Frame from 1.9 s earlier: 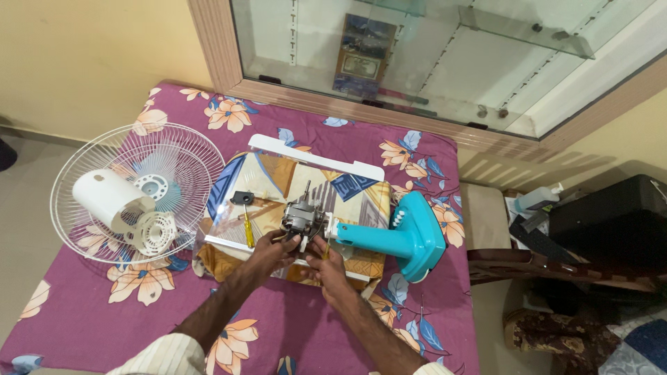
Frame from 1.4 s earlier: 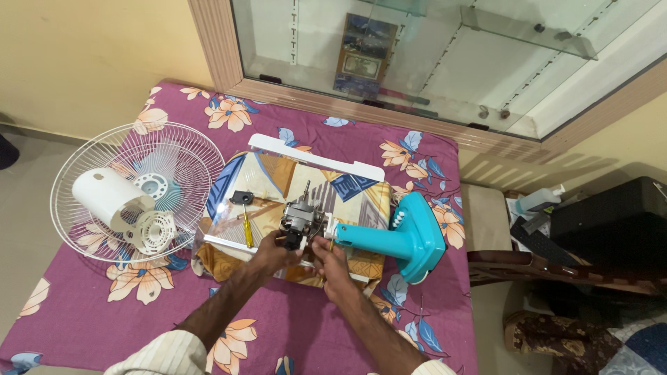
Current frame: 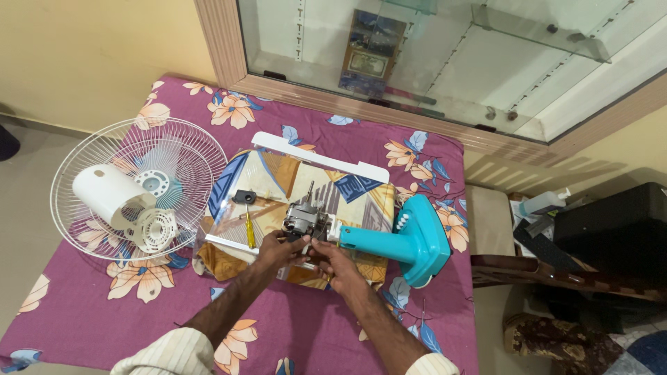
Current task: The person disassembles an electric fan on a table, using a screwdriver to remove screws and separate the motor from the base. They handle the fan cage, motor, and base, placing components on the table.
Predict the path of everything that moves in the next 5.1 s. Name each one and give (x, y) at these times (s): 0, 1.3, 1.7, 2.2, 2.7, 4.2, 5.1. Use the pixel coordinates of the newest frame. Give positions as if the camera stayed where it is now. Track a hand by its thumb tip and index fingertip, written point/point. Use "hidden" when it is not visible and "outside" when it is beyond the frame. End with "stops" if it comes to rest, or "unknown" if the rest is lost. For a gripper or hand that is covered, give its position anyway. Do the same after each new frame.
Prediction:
small thin screwdriver: (337, 246) (339, 246) (340, 248) (330, 271) (338, 248) (384, 269) (387, 278)
left hand: (306, 238)/(296, 238) (310, 239)/(305, 245) (312, 242)/(300, 245) (311, 252)/(298, 236) (309, 257)/(285, 232) (313, 253)/(294, 236) (311, 246)/(297, 242)
right hand: (316, 240)/(314, 246) (318, 242)/(317, 252) (320, 245)/(314, 251) (318, 243)/(317, 244) (318, 249)/(316, 247) (399, 232)/(393, 245) (399, 240)/(393, 249)

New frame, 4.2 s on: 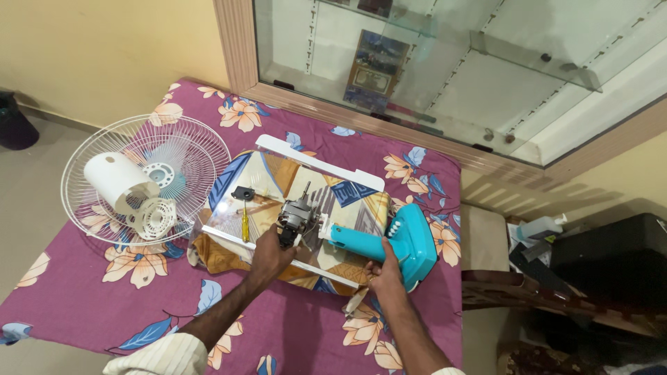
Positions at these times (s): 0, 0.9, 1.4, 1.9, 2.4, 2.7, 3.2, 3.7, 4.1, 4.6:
teal fan base with motor: (368, 244) (365, 241) (364, 241) (365, 240) (366, 238) (366, 238) (369, 237) (372, 238) (363, 233) (349, 225)
small thin screwdriver: (369, 272) (371, 280) (370, 280) (377, 279) (383, 269) (379, 276) (382, 278) hidden hidden hidden
left hand: (298, 248)/(282, 231) (297, 241)/(284, 236) (296, 239)/(284, 238) (299, 243)/(283, 240) (303, 247)/(286, 240) (305, 242)/(285, 239) (304, 241)/(288, 238) (306, 242)/(285, 234) (297, 236)/(276, 231) (281, 232)/(261, 227)
right hand: (386, 237)/(380, 250) (384, 243)/(379, 252) (381, 249)/(380, 257) (383, 249)/(385, 253) (385, 244)/(385, 249) (385, 244)/(384, 251) (387, 238)/(384, 253) (418, 230)/(434, 240) (406, 234)/(419, 239) (391, 221)/(403, 226)

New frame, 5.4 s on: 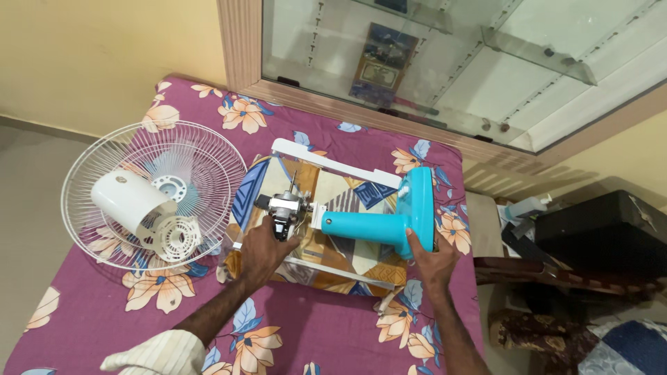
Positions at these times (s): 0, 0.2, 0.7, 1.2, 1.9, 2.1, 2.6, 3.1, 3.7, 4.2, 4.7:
small thin screwdriver: hidden hidden (411, 242) (320, 249) (291, 253) (293, 246) (290, 247) (286, 241) (284, 248) (293, 262) (305, 285)
left hand: (298, 240)/(275, 232) (295, 241)/(272, 234) (287, 242)/(267, 224) (249, 246)/(245, 235) (249, 230)/(248, 226) (247, 229)/(248, 226) (251, 233)/(254, 227) (265, 234)/(263, 208) (265, 241)/(261, 213) (259, 249)/(260, 220) (251, 263)/(253, 250)
right hand: (411, 231)/(421, 225) (412, 226)/(426, 218) (400, 236)/(405, 229) (308, 247)/(306, 242) (281, 246)/(282, 243) (281, 241)/(293, 238) (274, 241)/(286, 224) (274, 233)/(284, 218) (277, 248)/(282, 222) (289, 265)/(292, 242) (299, 289)/(301, 275)

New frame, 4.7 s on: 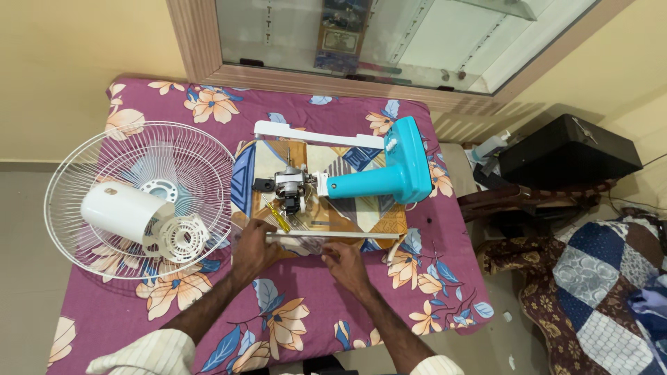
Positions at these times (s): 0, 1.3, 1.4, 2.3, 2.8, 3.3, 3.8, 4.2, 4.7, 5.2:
small black plastic cover: (264, 185) (264, 185) (264, 185) (266, 190) (264, 200) (263, 197) (265, 201) (263, 198) (265, 195) (265, 193)
left hand: (276, 245)/(273, 233) (264, 212)/(264, 210) (266, 213)/(264, 211) (261, 220)/(254, 193) (246, 214)/(253, 199) (263, 206)/(264, 164) (265, 207)/(274, 170) (260, 202)/(268, 173) (274, 199)/(275, 186) (274, 206)/(275, 190)
right hand: (324, 258)/(323, 246) (283, 241)/(279, 233) (280, 242)/(278, 234) (276, 212)/(297, 171) (279, 212)/(301, 173) (330, 207)/(340, 188) (337, 216)/(345, 200) (342, 223)/(348, 206) (340, 213)/(345, 179) (349, 199)/(340, 173)

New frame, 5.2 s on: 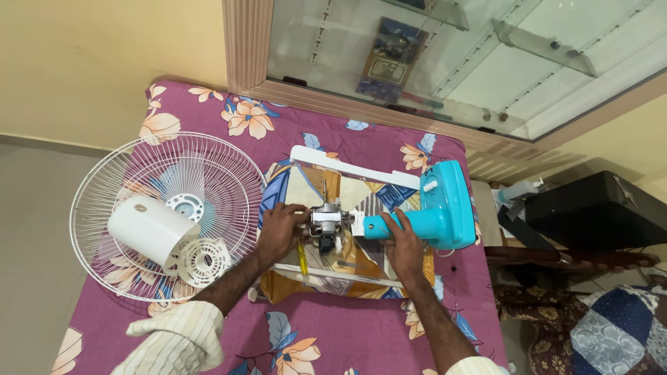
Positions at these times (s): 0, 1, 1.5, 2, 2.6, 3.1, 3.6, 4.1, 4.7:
small black plastic cover: (301, 223) (292, 221) (293, 224) (291, 222) (290, 214) stops
small thin screwdriver: hidden hidden hidden hidden hidden hidden (324, 307) (286, 320) (317, 296)
left hand: (307, 236)/(311, 220) (303, 231)/(302, 204) (291, 221)/(297, 209) (296, 246)/(291, 228) (312, 293)/(308, 285) (288, 369)/(290, 329) (218, 327)/(216, 318) (205, 319)/(210, 314) (294, 295)/(292, 288)
right hand: (387, 241)/(382, 214) (397, 244)/(388, 212) (394, 245)/(393, 218) (396, 265)/(392, 243) (398, 274)/(392, 260) (397, 285)/(390, 273) (319, 306)/(310, 299) (281, 326)/(275, 317) (299, 297)/(295, 288)

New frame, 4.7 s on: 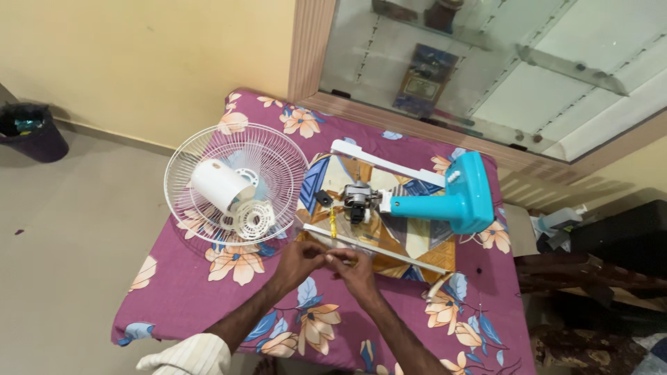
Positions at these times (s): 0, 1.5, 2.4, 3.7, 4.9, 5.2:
teal fan base with motor: (425, 206) (425, 206) (444, 204) stops
small thin screwdriver: (345, 261) (407, 230) (408, 225) (404, 228) (380, 213) (384, 212)
left hand: (325, 258)/(324, 254) (380, 227)/(384, 214) (381, 220)/(377, 211) stops
right hand: (328, 259)/(327, 252) (394, 229)/(389, 227) (386, 218)/(383, 216) (388, 223)/(385, 221) (385, 218)/(378, 227) (389, 218)/(385, 223)

